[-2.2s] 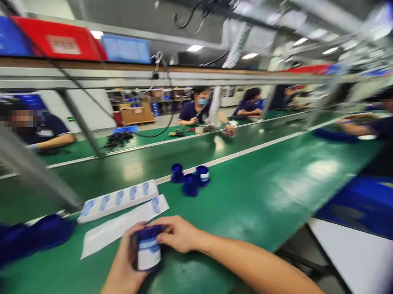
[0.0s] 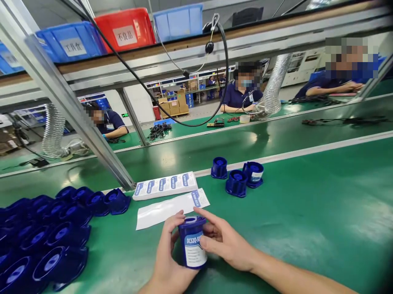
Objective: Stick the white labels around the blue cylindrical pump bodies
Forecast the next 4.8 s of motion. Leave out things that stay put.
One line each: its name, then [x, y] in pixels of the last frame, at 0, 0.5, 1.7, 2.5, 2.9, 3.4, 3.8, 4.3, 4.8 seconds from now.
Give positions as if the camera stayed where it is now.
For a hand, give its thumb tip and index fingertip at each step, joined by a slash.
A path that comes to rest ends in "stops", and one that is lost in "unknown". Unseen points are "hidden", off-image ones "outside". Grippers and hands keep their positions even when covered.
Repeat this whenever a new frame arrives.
blue cylindrical pump body: [193, 242] [199, 254] [196, 251] [194, 243] [193, 246] [194, 252] [193, 252] [194, 248] [190, 249]
left hand: [203, 257]/[184, 223] [209, 280]/[188, 233] [203, 265]/[185, 226] [198, 252]/[196, 223] [207, 271]/[183, 222] [205, 284]/[181, 218] [202, 288]/[180, 218] [203, 282]/[179, 217] [187, 238]/[183, 222]
right hand: [199, 242]/[193, 209] [208, 251]/[190, 224] [205, 246]/[191, 217] [193, 257]/[193, 218] outside/[197, 212] [196, 281]/[198, 213] outside/[203, 214] [201, 285]/[203, 214] [201, 258]/[190, 216]

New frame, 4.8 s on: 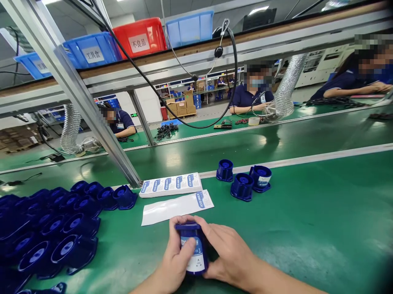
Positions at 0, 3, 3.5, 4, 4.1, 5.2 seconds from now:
blue cylindrical pump body: [192, 248] hidden [252, 206] stops
blue cylindrical pump body: [125, 198] [125, 198] [125, 198] [126, 197] [146, 191] [198, 244]
white and blue printed label: [202, 200] [228, 166] [210, 182] [201, 191] [205, 179] [206, 189]
glossy white label backing strip: [177, 207] [177, 207] [184, 214] [180, 207] stops
right hand: [203, 258]/[194, 216] [229, 197]/[235, 177] [216, 218]/[214, 188] [204, 223]/[203, 195] [202, 229]/[206, 191] outside/[210, 201]

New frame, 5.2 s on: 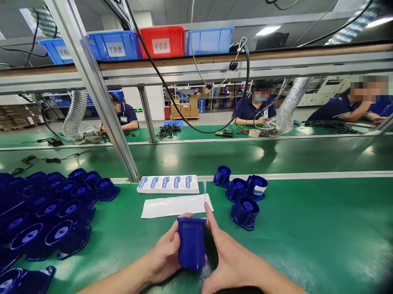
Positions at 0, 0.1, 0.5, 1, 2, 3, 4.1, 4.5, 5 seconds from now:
blue cylindrical pump body: [192, 243] [191, 239] [198, 249] [189, 230] [181, 228] stops
white and blue printed label: [205, 191] [205, 188] [202, 188] [198, 195] [204, 231] [198, 234] stops
left hand: [178, 236]/[192, 217] [178, 230]/[190, 217] [189, 241]/[193, 227] [180, 219]/[182, 212] [175, 215]/[176, 212] [178, 219]/[179, 216] stops
right hand: outside/[207, 203] [201, 281]/[210, 201] [200, 246]/[206, 199] [194, 269]/[202, 204] [210, 228]/[216, 240] [201, 230]/[212, 246] stops

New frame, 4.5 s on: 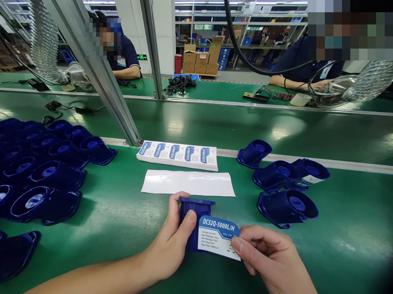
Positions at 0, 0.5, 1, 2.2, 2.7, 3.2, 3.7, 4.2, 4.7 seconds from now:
blue cylindrical pump body: [195, 225] [195, 226] [196, 226] [195, 225] [196, 225] [197, 226] [197, 226] [198, 226] [203, 229]
right hand: [230, 235]/[241, 255] [229, 236]/[241, 255] [230, 238]/[242, 259] [228, 234]/[238, 253] [227, 239]/[237, 251] [229, 235]/[237, 252] [229, 235]/[236, 251] [228, 235]/[233, 251] [227, 244]/[230, 246]

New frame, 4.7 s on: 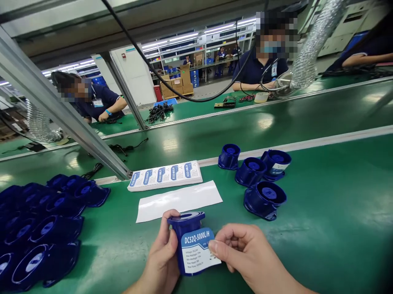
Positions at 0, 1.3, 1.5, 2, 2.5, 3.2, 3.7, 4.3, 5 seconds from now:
blue cylindrical pump body: [189, 243] [191, 256] [199, 260] [198, 257] [196, 258] [188, 248] [191, 251] [193, 250] [193, 258]
white and blue printed label: [200, 250] [196, 267] [205, 273] [206, 270] [203, 268] [187, 255] [190, 258] [191, 256] [192, 267]
left hand: [173, 226]/[177, 216] [174, 234]/[179, 221] [183, 241]/[186, 228] [187, 240]/[187, 228] [184, 239]/[183, 227] [171, 229]/[173, 209] [184, 237]/[175, 212] [210, 265]/[174, 209] [189, 246]/[185, 219]
right hand: [205, 251]/[214, 253] [205, 260]/[195, 216] [202, 264]/[195, 220] [193, 275]/[195, 222] outside/[196, 220] [205, 266]/[194, 218] [214, 269]/[190, 217] [215, 266]/[195, 216] [215, 267]/[193, 227]

